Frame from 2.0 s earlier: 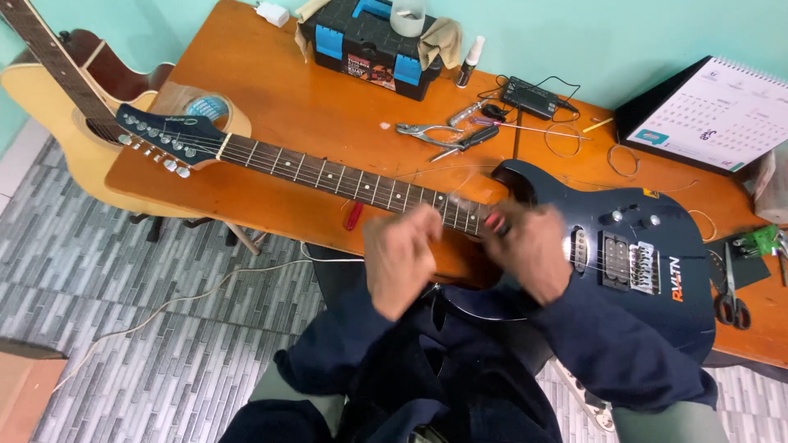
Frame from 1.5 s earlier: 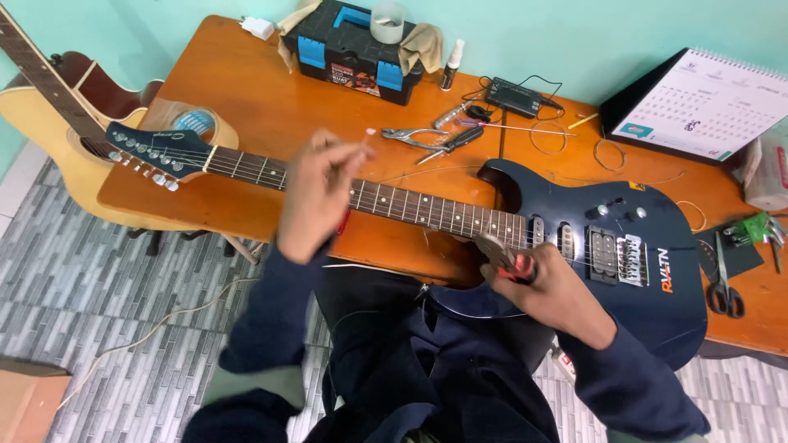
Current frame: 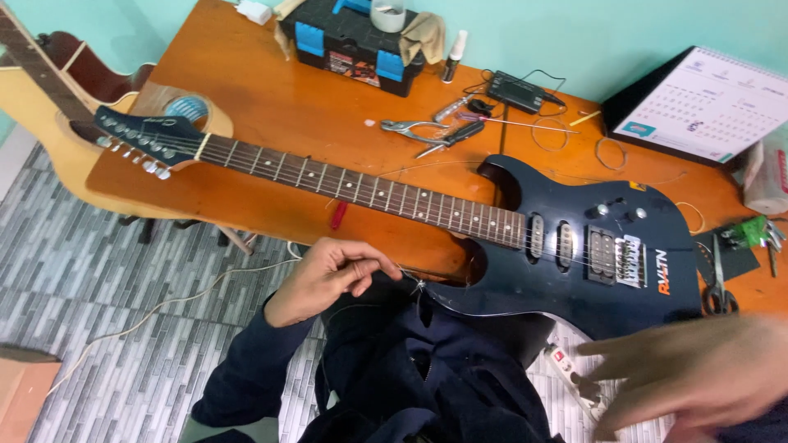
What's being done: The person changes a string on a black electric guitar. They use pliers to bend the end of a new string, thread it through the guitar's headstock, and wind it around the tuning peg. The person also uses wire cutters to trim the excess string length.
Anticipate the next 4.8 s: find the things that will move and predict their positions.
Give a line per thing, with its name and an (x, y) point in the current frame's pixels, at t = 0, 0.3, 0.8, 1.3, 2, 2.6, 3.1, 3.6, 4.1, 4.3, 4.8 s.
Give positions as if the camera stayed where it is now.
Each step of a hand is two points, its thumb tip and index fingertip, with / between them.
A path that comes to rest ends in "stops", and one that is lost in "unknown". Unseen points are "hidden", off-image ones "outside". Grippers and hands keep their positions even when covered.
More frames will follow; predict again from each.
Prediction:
red-handled pliers: hidden (582, 36) (346, 101) stops
thin metal guitar string: (412, 276) (397, 296) (271, 211) (210, 145) (105, 116) (117, 110) (124, 115) (129, 127) (138, 121) stops
left hand: (380, 266)/(397, 272) (368, 283)/(385, 293) (243, 221)/(259, 186) (187, 160)/(196, 127) (100, 115)/(90, 98) (53, 128)/(60, 120) (86, 132)/(91, 127) (123, 134)/(121, 133) (129, 129)/(130, 136) (126, 131)/(126, 135) (127, 141)/(119, 137)
right hand: (681, 439)/(602, 440) (581, 38)/(568, 47) (347, 120)/(339, 101) (218, 133)/(217, 134) (109, 113)/(109, 116) (149, 97)/(146, 102) (152, 101)/(150, 112) (138, 117)/(134, 123) (130, 115)/(130, 117) (152, 122)/(152, 119) (153, 122)/(157, 122)

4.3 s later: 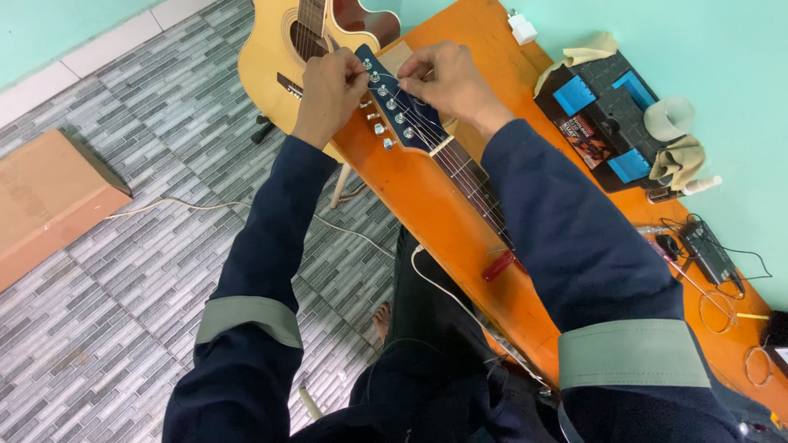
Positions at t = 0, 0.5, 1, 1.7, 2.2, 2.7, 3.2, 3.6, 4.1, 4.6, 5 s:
left hand: (367, 73)/(364, 76) (364, 84)/(364, 78) (354, 94)/(343, 93) (348, 92)/(350, 88) (351, 94)/(352, 93) (351, 85)/(350, 101) (352, 88)/(352, 104) (356, 90)/(348, 97) (353, 89)/(348, 92) (354, 94)/(349, 87) (351, 86)/(353, 94)

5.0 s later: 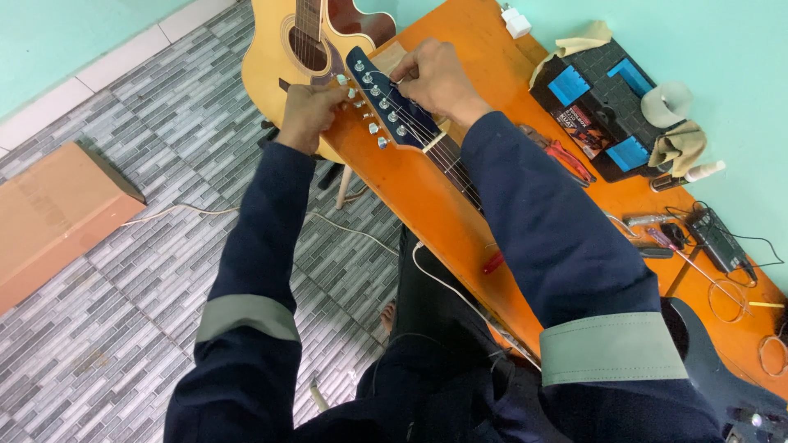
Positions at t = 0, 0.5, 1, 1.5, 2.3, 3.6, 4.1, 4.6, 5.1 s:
thin metal guitar string: (387, 79) (386, 80) (390, 80) (387, 78) (563, 273) stops
right hand: (399, 85)/(393, 83) (399, 85)/(393, 82) (406, 80)/(398, 81) (402, 84)/(396, 80) (600, 285)/(588, 262) outside outside outside/(729, 392) (527, 154)/(499, 170)

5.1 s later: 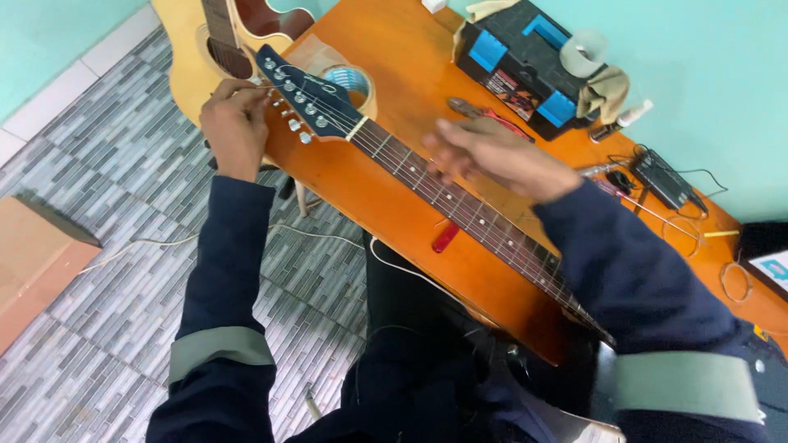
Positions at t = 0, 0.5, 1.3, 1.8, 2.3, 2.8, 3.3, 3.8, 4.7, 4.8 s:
thin metal guitar string: (325, 103) (363, 123) (368, 122) (365, 122) (319, 91) (325, 97) (318, 93) stops
right hand: (441, 126)/(425, 147) (373, 146)/(370, 122) (383, 169)/(385, 131) (380, 169)/(385, 139) (327, 146)/(317, 79) (325, 146)/(328, 75) (332, 145)/(326, 95) stops

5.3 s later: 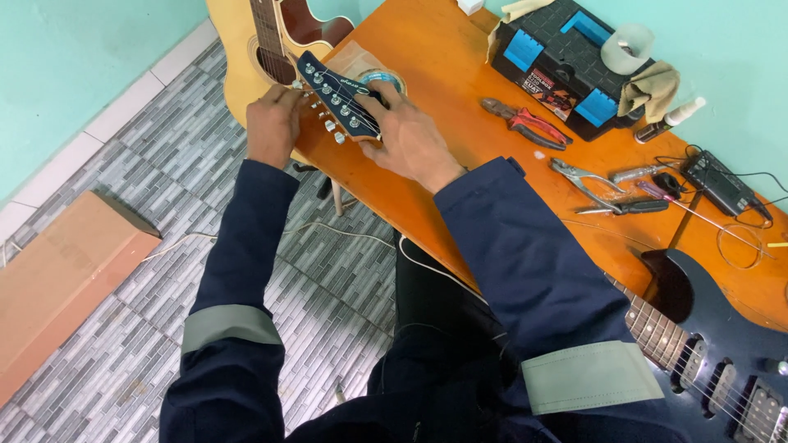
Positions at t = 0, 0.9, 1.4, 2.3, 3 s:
right hand: (361, 144)/(359, 96) (345, 135)/(363, 83) (365, 88)/(366, 94) (377, 102)/(378, 107) (412, 82)/(411, 87)

